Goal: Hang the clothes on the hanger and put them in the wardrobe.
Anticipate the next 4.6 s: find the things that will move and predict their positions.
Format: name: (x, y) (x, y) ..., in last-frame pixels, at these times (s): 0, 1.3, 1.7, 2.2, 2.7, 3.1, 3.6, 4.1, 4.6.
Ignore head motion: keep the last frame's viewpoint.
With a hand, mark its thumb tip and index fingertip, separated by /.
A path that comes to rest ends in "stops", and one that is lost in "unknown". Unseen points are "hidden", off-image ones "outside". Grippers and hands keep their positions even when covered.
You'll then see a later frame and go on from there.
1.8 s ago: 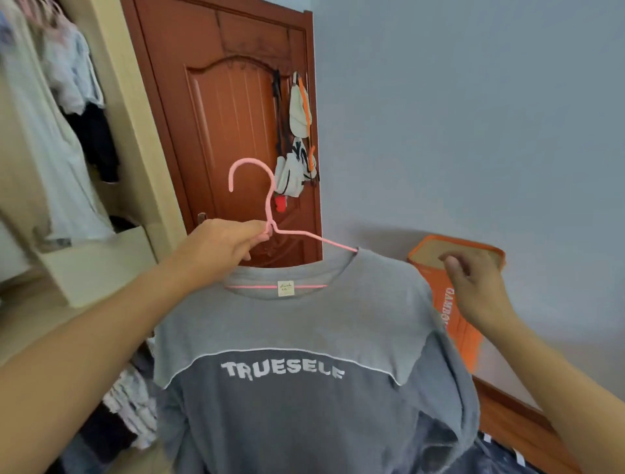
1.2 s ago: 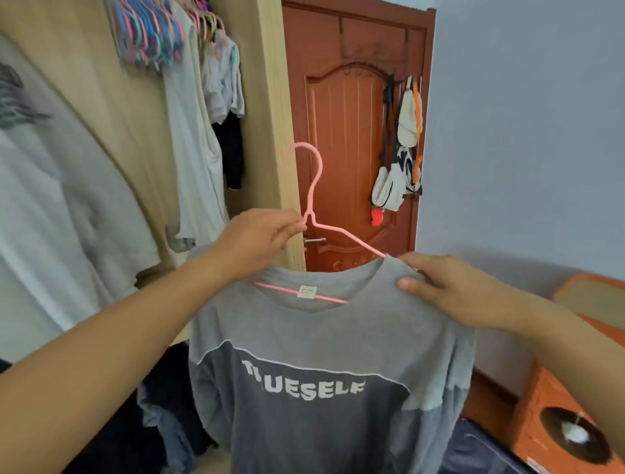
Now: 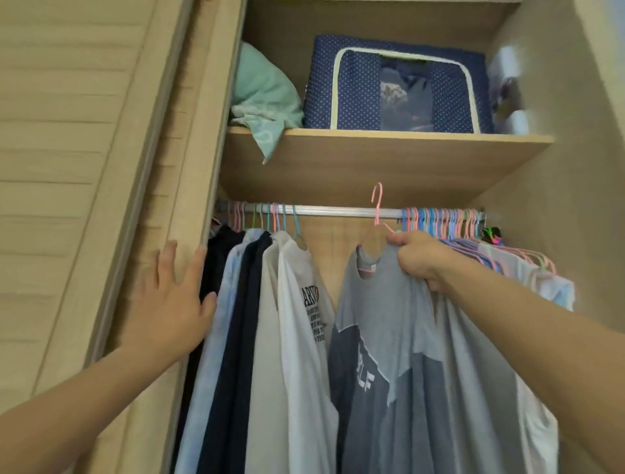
gray TRUESELF sweatshirt: (386, 362) (310, 348) (310, 348) (310, 348) (310, 348) (310, 348) hidden hidden hidden
light pink hanger: (377, 223) (294, 239) (294, 239) (294, 239) (294, 239) (294, 239) hidden hidden hidden
blue hanger: hidden (386, 244) (389, 242) (368, 226) (369, 224) (376, 250) hidden hidden hidden
left hand: (210, 293)/(193, 249) (208, 287)/(215, 251) (203, 295)/(210, 280) (202, 298)/(207, 285) (203, 303)/(209, 286) (265, 327)/(275, 299) outside unknown
right hand: (392, 255)/(380, 241) (378, 268)/(380, 261) (430, 262)/(432, 252) (405, 250)/(408, 246) (415, 242)/(417, 236) (442, 287)/(437, 296) unknown

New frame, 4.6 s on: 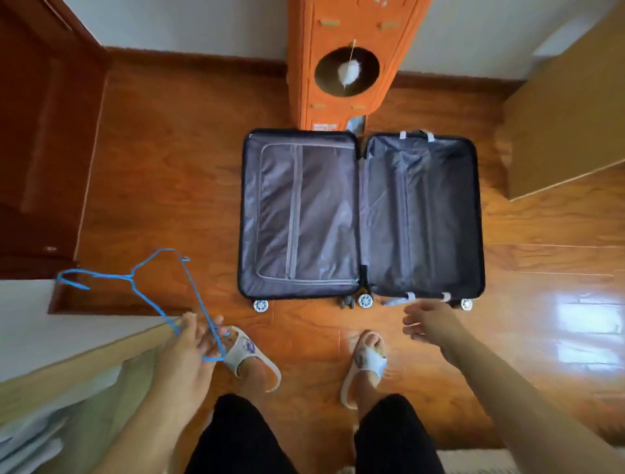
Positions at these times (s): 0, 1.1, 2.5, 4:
blue hanger: (146, 283) (247, 183) (241, 170) (241, 185)
left hand: (191, 313)/(211, 319) (252, 218)/(253, 218) (250, 199)/(248, 203) (244, 202)/(239, 206)
right hand: (413, 315)/(407, 317) (312, 282)/(315, 284) (271, 145)/(273, 140) (259, 261)/(264, 235)

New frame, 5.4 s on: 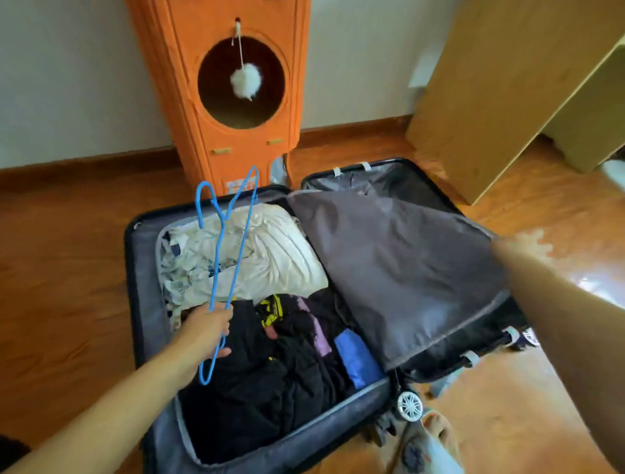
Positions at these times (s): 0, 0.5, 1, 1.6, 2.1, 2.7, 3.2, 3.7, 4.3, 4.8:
blue hanger: (227, 239) (304, 244) (355, 239) (325, 233) (564, 216) hidden hidden hidden hidden hidden
black GENUINE T-shirt: (264, 366) (264, 366) (258, 369) (262, 359) (253, 304) hidden hidden hidden hidden hidden
gray suitcase divider flap: (400, 269) (372, 262) stops
left hand: (231, 308)/(232, 311) (313, 330)/(289, 290) (218, 397)/(214, 400) (276, 361)/(263, 327) (90, 400)/(78, 395) unknown
right hand: (510, 246)/(536, 249) (292, 213)/(290, 217) (345, 214)/(344, 209) (319, 213)/(313, 202) (532, 217)/(521, 202) unknown

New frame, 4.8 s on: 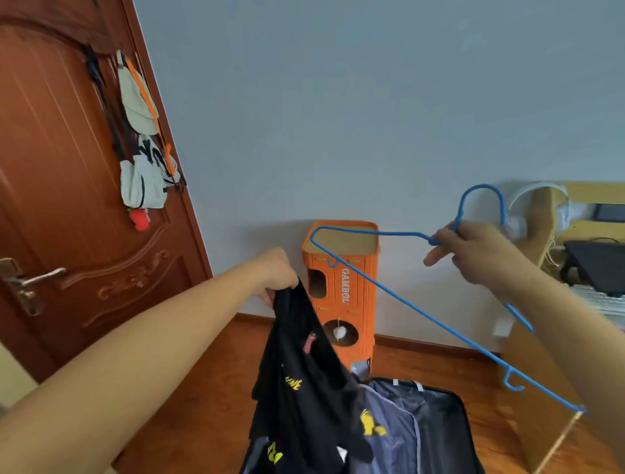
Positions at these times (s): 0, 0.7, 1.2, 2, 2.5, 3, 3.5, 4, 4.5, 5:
blue hanger: (435, 264) (372, 279) (365, 297) (357, 214) (279, 219) (261, 250) (300, 215) (296, 267) (284, 267) (183, 295)
black GENUINE T-shirt: (308, 391) (292, 374) (312, 362) (290, 344) (262, 346) (286, 383) (301, 358) (316, 396) (300, 405) (265, 416)
left hand: (290, 289)/(290, 290) (290, 260)/(281, 270) (321, 245)/(316, 249) (309, 201)/(298, 214) (227, 212)/(236, 207) (211, 242)/(214, 234) (155, 266)/(144, 246) (245, 261)/(258, 252) (261, 265)/(260, 267) (157, 302)/(166, 296)
right hand: (440, 233)/(432, 245) (372, 249)/(370, 274) (365, 277)/(365, 299) (372, 322)/(374, 302) (368, 353)/(355, 339) (359, 270)/(363, 272) (373, 228)/(376, 241) (372, 258)/(394, 279) (395, 296)/(383, 296) (352, 265)/(350, 292)

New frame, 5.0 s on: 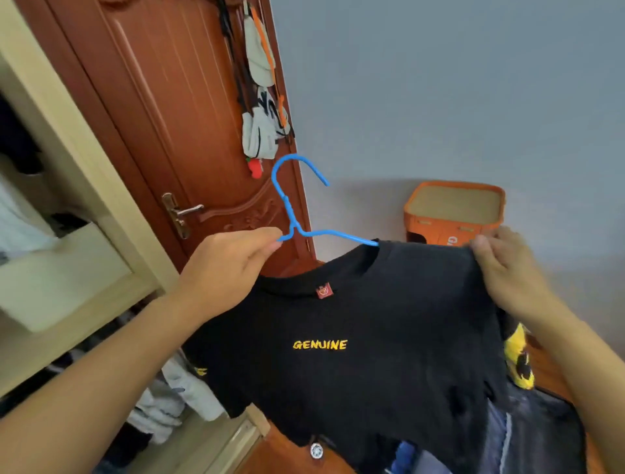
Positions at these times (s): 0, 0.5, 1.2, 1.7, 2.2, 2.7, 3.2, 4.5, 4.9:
blue hanger: (298, 237) (82, 352) outside hidden outside hidden hidden hidden hidden
black GENUINE T-shirt: (361, 362) (174, 451) outside outside outside outside outside outside outside
left hand: (277, 239)/(283, 236) (98, 369)/(114, 366) outside unknown
right hand: (478, 231)/(467, 262) (224, 277)/(228, 266) outside unknown

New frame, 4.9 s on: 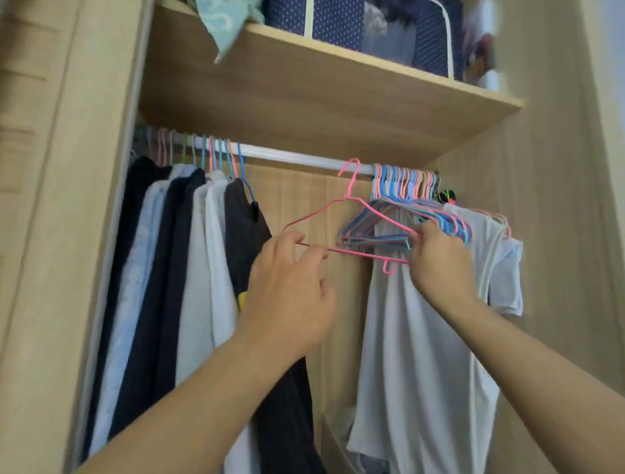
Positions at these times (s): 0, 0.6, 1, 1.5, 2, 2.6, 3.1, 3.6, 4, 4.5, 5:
left hand: (322, 280)/(324, 254) outside unknown

